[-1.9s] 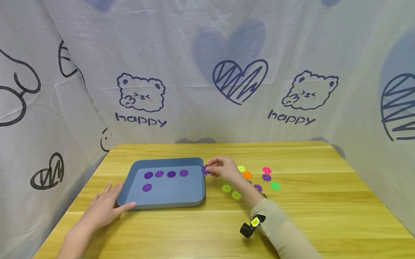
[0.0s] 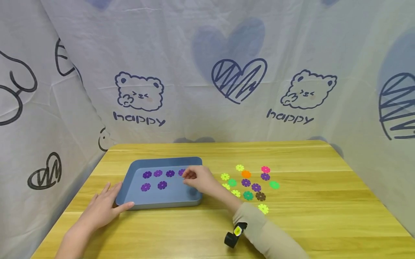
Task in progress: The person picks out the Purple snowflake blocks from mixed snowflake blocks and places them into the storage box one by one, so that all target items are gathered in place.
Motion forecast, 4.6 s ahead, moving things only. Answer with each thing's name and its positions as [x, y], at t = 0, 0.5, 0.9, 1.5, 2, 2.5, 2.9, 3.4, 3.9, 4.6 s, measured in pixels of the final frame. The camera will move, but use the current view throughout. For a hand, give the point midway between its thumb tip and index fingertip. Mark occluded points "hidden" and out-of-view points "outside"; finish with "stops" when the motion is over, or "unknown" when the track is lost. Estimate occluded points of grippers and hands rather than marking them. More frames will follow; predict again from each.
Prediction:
purple snowflake block: [246, 183] [246, 183] [246, 183] [247, 183] [244, 184] [225, 176] [202, 173] [181, 179] [175, 185] [176, 185]
right hand: [183, 178] [217, 177] [235, 177] [244, 181] [241, 178] [224, 171] [202, 168] [182, 174] [177, 179] [181, 175]

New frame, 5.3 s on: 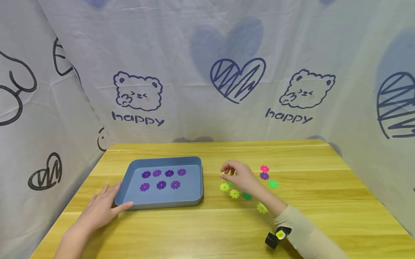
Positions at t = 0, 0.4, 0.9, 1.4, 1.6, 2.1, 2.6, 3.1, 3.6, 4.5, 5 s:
purple snowflake block: [256, 187] [256, 187] [256, 187] [254, 186] [248, 184] [223, 176] [197, 176] [189, 181] [188, 183] stops
right hand: [219, 172] [245, 175] [251, 183] [251, 180] [245, 177] [222, 171] [198, 171] [190, 177] [191, 179] [209, 171] [246, 164]

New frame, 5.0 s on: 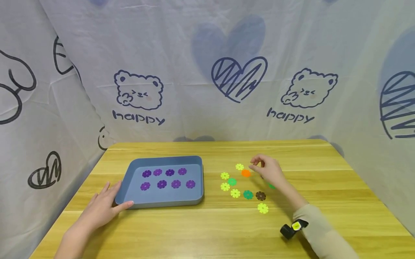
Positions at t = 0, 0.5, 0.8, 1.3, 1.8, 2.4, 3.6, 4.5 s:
purple snowflake block: [265, 175] [265, 175] [265, 175] [263, 176] [244, 168] [210, 166] [191, 174] [192, 177]
right hand: [247, 163] [261, 170] [262, 173] [261, 172] [242, 165] [211, 163] [193, 169] [209, 155]

